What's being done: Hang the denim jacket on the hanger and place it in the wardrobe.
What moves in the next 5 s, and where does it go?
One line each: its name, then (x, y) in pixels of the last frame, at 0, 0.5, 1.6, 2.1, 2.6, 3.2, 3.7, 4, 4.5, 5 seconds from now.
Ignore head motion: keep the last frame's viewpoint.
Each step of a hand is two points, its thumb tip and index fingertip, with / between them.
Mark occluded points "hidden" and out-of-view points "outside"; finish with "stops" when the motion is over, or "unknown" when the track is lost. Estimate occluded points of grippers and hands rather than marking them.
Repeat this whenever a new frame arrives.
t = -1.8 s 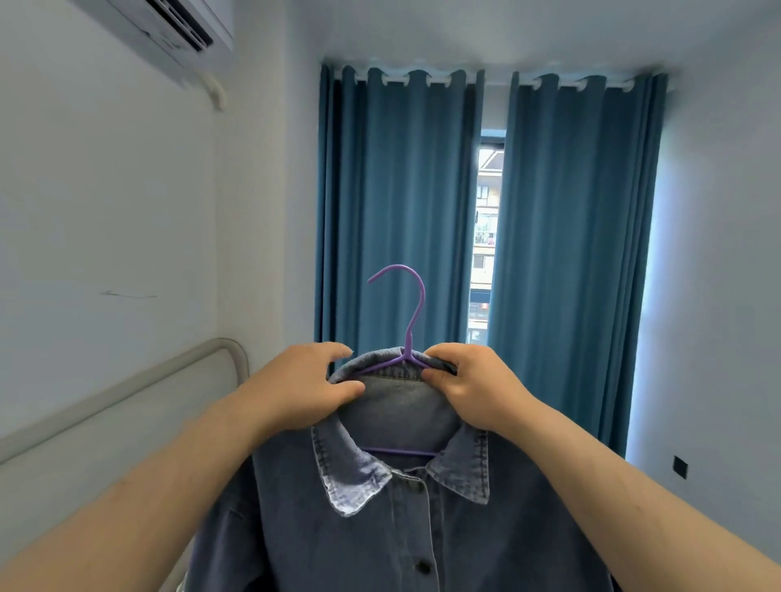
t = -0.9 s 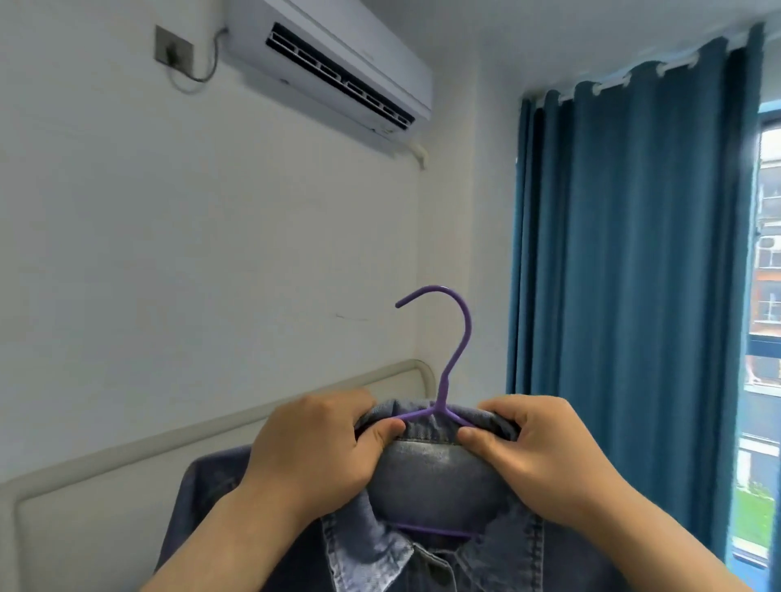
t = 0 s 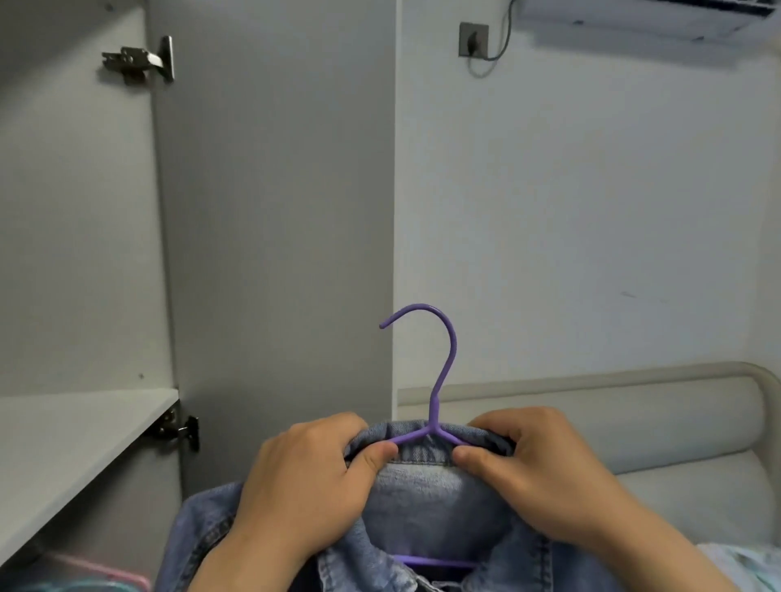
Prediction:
blue denim jacket: (427, 549) (300, 585) outside outside outside outside outside outside outside outside
purple hanger: (433, 427) (292, 448) (154, 550) outside outside outside outside outside outside outside
left hand: (393, 442)/(351, 442) (259, 462)/(223, 482) (135, 580)/outside outside outside outside outside outside outside outside
right hand: (451, 449)/(472, 454) (310, 464)/(345, 464) (174, 570)/(200, 571) outside outside outside outside outside outside outside

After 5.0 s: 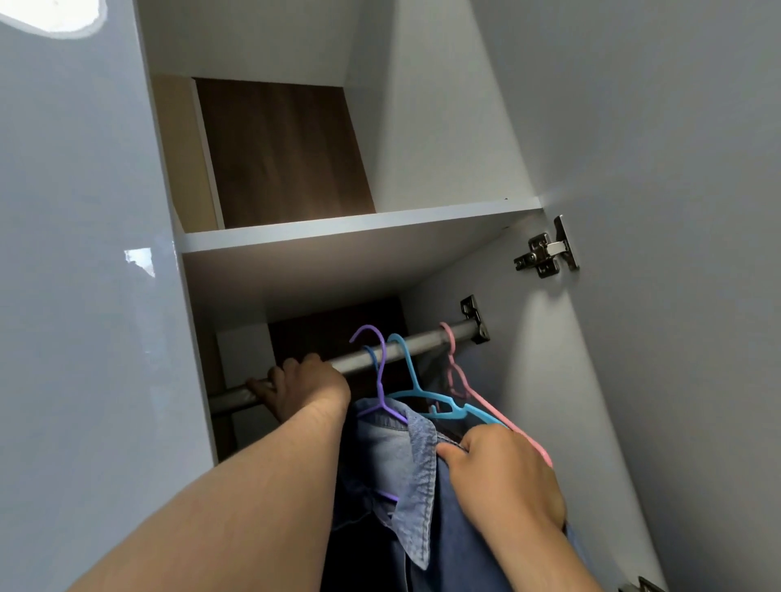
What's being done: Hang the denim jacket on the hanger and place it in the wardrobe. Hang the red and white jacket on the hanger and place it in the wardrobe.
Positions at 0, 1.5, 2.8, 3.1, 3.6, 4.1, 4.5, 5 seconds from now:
blue denim jacket: (427, 537) outside outside outside hidden hidden hidden hidden
purple hanger: (382, 404) (335, 369) (252, 532) hidden hidden hidden hidden hidden
left hand: (318, 374)/(320, 373) (323, 375)/(312, 369) outside unknown
right hand: (438, 435)/(467, 459) (425, 522)/(413, 487) outside unknown

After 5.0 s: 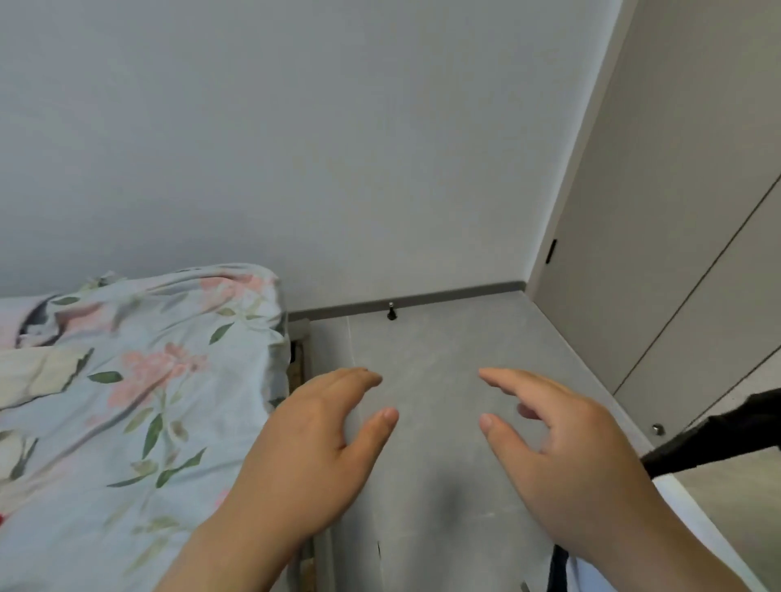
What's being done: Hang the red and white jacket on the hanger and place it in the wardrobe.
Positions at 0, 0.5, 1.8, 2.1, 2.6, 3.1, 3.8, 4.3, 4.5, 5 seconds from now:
left hand: (394, 408)/(387, 367) outside/(40, 141) unknown
right hand: (485, 414)/(469, 365) (236, 141)/(225, 114) outside outside outside outside outside outside outside outside

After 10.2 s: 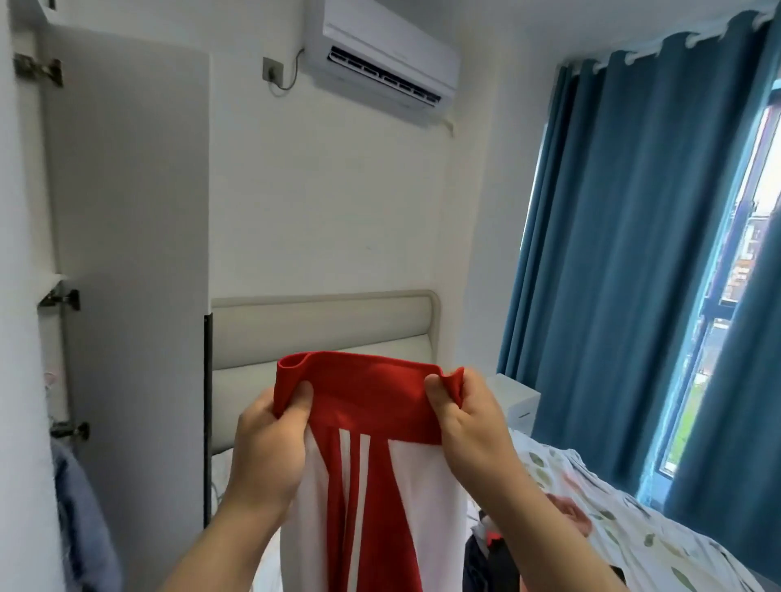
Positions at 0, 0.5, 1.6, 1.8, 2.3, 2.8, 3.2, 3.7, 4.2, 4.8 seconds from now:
red and white jacket: (370, 470) (215, 464) (157, 395) (146, 398) (129, 395) (105, 407) (86, 430) (77, 437) (85, 423) (81, 431)
left hand: (303, 376)/(322, 386) (189, 396)/(191, 376) (165, 384)/(150, 366) (144, 381)/(124, 369) (133, 377)/(116, 366) (100, 398)/(80, 398) (74, 414)/(41, 426) (68, 421)/(33, 440) (80, 404)/(40, 428) (76, 414)/(32, 438)
right hand: (430, 370)/(434, 399) (273, 360)/(271, 370) (167, 353)/(170, 343) (165, 351)/(159, 349) (142, 356)/(135, 356) (96, 371)/(95, 373) (33, 380)/(36, 383) (9, 408)/(11, 403) (7, 414)/(5, 422) (18, 413)/(22, 426)

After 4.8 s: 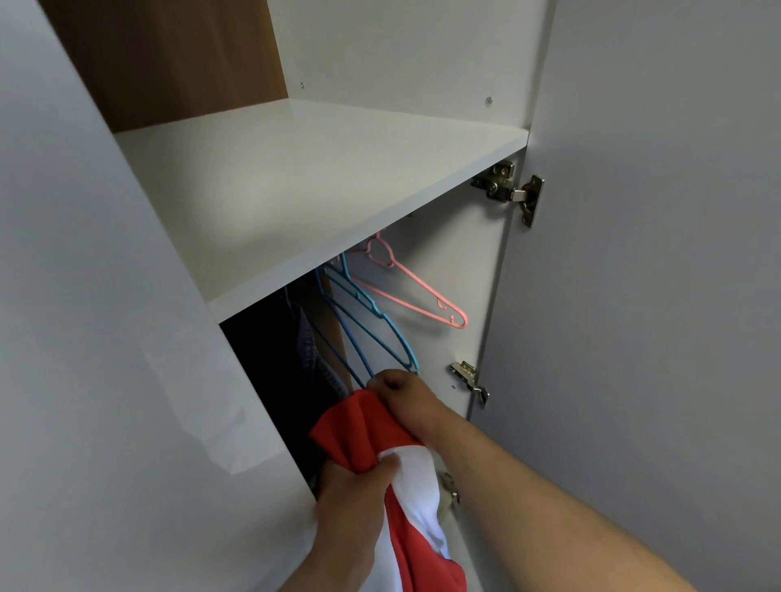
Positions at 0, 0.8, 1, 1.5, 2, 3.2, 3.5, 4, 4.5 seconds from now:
red and white jacket: (397, 488) (407, 499) (414, 522) outside outside hidden hidden hidden hidden
dark blue hanger: (337, 327) (356, 322) (384, 326) (405, 488) hidden hidden hidden hidden hidden
left hand: (400, 458)/(360, 434) (409, 473)/(369, 445) (409, 509)/(376, 457) outside/(468, 564) outside unknown
right hand: (372, 380)/(372, 397) (431, 384)/(418, 398) (460, 419)/(450, 448) outside unknown

